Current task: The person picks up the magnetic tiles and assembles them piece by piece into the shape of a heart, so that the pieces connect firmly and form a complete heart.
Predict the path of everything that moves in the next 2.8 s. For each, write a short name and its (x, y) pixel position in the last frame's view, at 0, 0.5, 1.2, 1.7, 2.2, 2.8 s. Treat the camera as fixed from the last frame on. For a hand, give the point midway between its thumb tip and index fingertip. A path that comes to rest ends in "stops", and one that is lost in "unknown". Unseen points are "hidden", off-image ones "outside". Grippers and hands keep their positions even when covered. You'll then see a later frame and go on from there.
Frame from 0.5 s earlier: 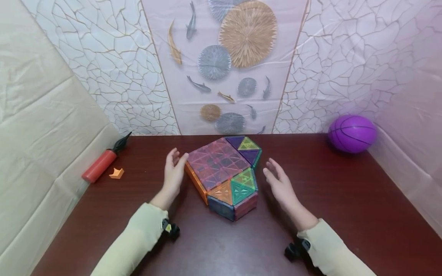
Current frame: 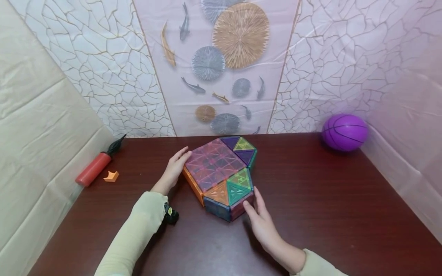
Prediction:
heart-shaped magnetic tile assembly: (222, 175) (222, 171) (233, 166) (233, 168) (233, 168) (234, 173)
left hand: (194, 149) (193, 156) (210, 177) (203, 154) (208, 148) (209, 168)
right hand: (255, 191) (260, 179) (268, 150) (282, 159) (273, 175) (274, 157)

